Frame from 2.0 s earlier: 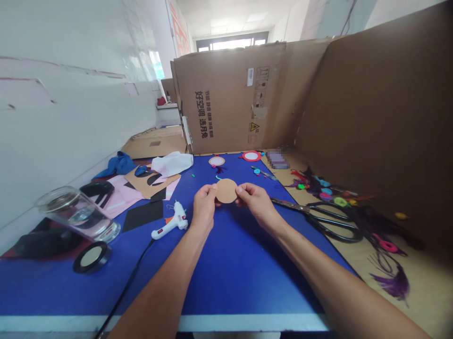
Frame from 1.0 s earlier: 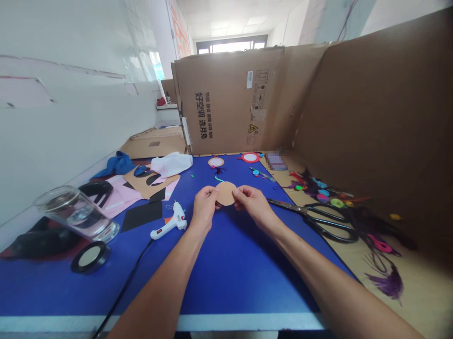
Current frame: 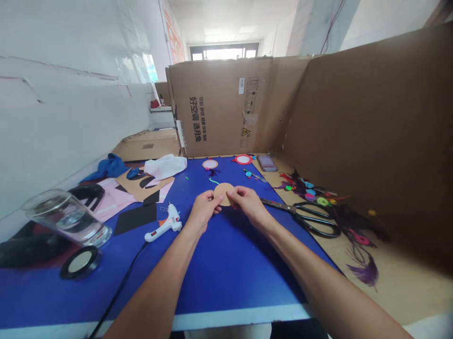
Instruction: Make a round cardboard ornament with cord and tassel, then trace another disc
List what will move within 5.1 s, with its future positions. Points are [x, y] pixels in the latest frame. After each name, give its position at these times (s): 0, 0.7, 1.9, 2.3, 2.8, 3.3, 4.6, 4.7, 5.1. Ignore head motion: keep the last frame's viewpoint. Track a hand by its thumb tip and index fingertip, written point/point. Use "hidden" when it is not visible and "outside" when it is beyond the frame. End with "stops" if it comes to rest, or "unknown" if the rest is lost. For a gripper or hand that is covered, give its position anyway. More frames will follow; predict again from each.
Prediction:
brown cardboard disc: [224, 194] [225, 203] [226, 215] [227, 206] [226, 201] [225, 193] [227, 196] [227, 195] [224, 202]
left hand: [226, 196]/[221, 199] [230, 201]/[226, 203] [224, 214]/[227, 204] [229, 204]/[224, 193] [230, 199]/[226, 195] [230, 197]/[225, 199] [223, 189]/[220, 199] stops
right hand: [225, 191]/[232, 200] [228, 190]/[231, 197] outside [254, 187]/[253, 181] [229, 197]/[230, 188] [229, 196]/[231, 187] [227, 195]/[228, 198] [227, 196]/[229, 199] [225, 201]/[232, 204]

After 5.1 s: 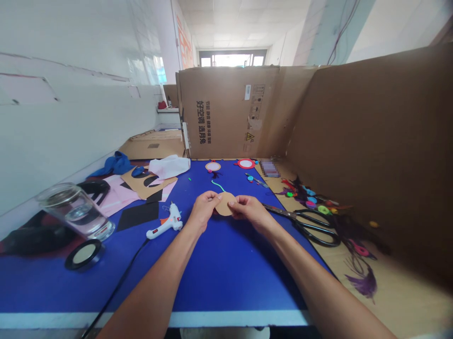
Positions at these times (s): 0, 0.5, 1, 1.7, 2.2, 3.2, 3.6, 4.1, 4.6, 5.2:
brown cardboard disc: [225, 204] [224, 202] [225, 202] [223, 201] [222, 203] [224, 203] [224, 202] [225, 204] [221, 196] [239, 188]
left hand: [225, 194]/[219, 201] [229, 199]/[225, 200] [227, 195]/[221, 201] [221, 192]/[218, 197] [230, 200]/[227, 198] [222, 191]/[217, 200] [219, 187]/[218, 197] [226, 194]/[218, 202] [217, 189]/[212, 196] [216, 189]/[213, 194]
right hand: [226, 203]/[233, 207] [226, 201]/[231, 205] [226, 201]/[232, 206] [228, 198]/[233, 204] [226, 201]/[230, 207] [226, 202]/[233, 208] [228, 199]/[236, 206] [229, 197]/[235, 206] [223, 204]/[227, 208] [244, 188]/[249, 192]

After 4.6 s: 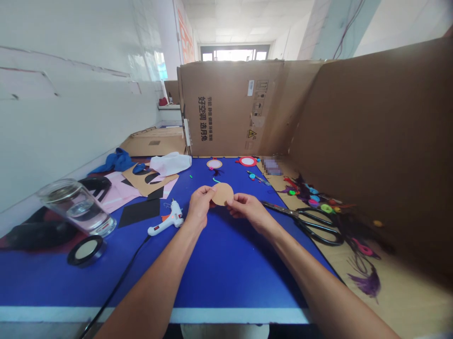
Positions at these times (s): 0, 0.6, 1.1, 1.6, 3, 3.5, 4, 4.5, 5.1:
brown cardboard disc: [222, 194] [241, 186] [228, 189] [231, 194] [230, 202] [230, 203] [231, 204] [230, 207] [229, 208]
left hand: [219, 186]/[214, 194] [217, 187]/[214, 191] [226, 194]/[222, 197] [227, 197]/[223, 201] [229, 199]/[226, 200] [232, 200]/[226, 203] [228, 199]/[225, 203] [231, 199]/[227, 203] [226, 198]/[225, 202]
right hand: [225, 202]/[229, 205] [247, 186]/[251, 190] [243, 187]/[241, 190] [238, 191]/[239, 194] [228, 203]/[233, 205] [228, 203]/[234, 206] stops

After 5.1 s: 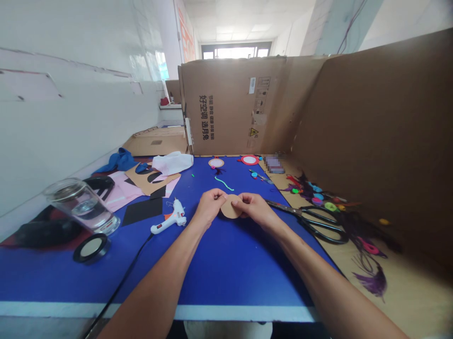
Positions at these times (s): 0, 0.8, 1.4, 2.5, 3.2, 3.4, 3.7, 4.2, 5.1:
brown cardboard disc: [231, 206] [240, 204] [238, 207] [233, 206] [231, 209] [227, 206] [226, 211] stops
left hand: [228, 196]/[227, 200] [236, 201]/[230, 206] [237, 201]/[231, 205] [231, 199]/[226, 201] [228, 203]/[225, 204] [223, 202]/[223, 203] [220, 195]/[221, 189] [230, 193]/[230, 196] [226, 197]/[224, 198]
right hand: [230, 203]/[238, 207] [236, 195]/[237, 200] [235, 196]/[238, 201] [257, 232]/[250, 219] [363, 313]/[336, 281] [366, 310]/[340, 274] [251, 183]/[246, 187] [234, 176]/[231, 178] [241, 183]/[235, 178]

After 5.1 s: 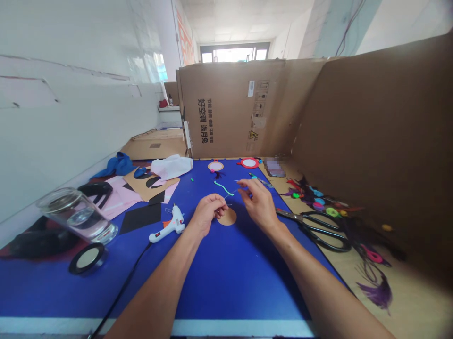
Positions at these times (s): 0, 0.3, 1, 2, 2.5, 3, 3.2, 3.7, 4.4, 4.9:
thin pale cord: [234, 191] [230, 190] [225, 195] [224, 185] [229, 190] [227, 173] hidden hidden hidden hidden
left hand: [226, 204]/[224, 205] [224, 196]/[223, 201] [217, 188]/[219, 196] [224, 197]/[221, 201] [226, 202]/[224, 204] [219, 199]/[218, 196] [223, 202]/[221, 199] [223, 210]/[225, 203] stops
right hand: [241, 190]/[235, 184] [240, 190]/[235, 190] [232, 196]/[229, 199] [226, 192]/[228, 188] [229, 181]/[231, 185] [224, 165]/[229, 168] [228, 153]/[228, 155] [218, 153]/[218, 156] stops

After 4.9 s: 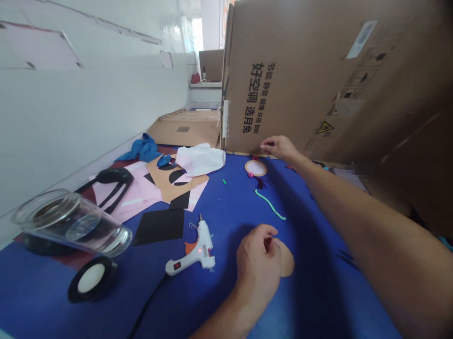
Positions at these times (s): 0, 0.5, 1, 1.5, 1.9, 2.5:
round pink ornament with tassel: [256, 169] [257, 172] [261, 180] [272, 189] hidden [271, 269]
left hand: [273, 243]/[278, 234] [272, 243]/[278, 236] [272, 237]/[275, 232] [267, 224]/[268, 220] [259, 211]/[252, 192] [255, 207]/[261, 206]
right hand: [259, 148]/[260, 149] [264, 147]/[268, 147] [273, 147]/[274, 146] [287, 140]/[282, 142] [305, 157]/[289, 158] [281, 177]/[273, 164]

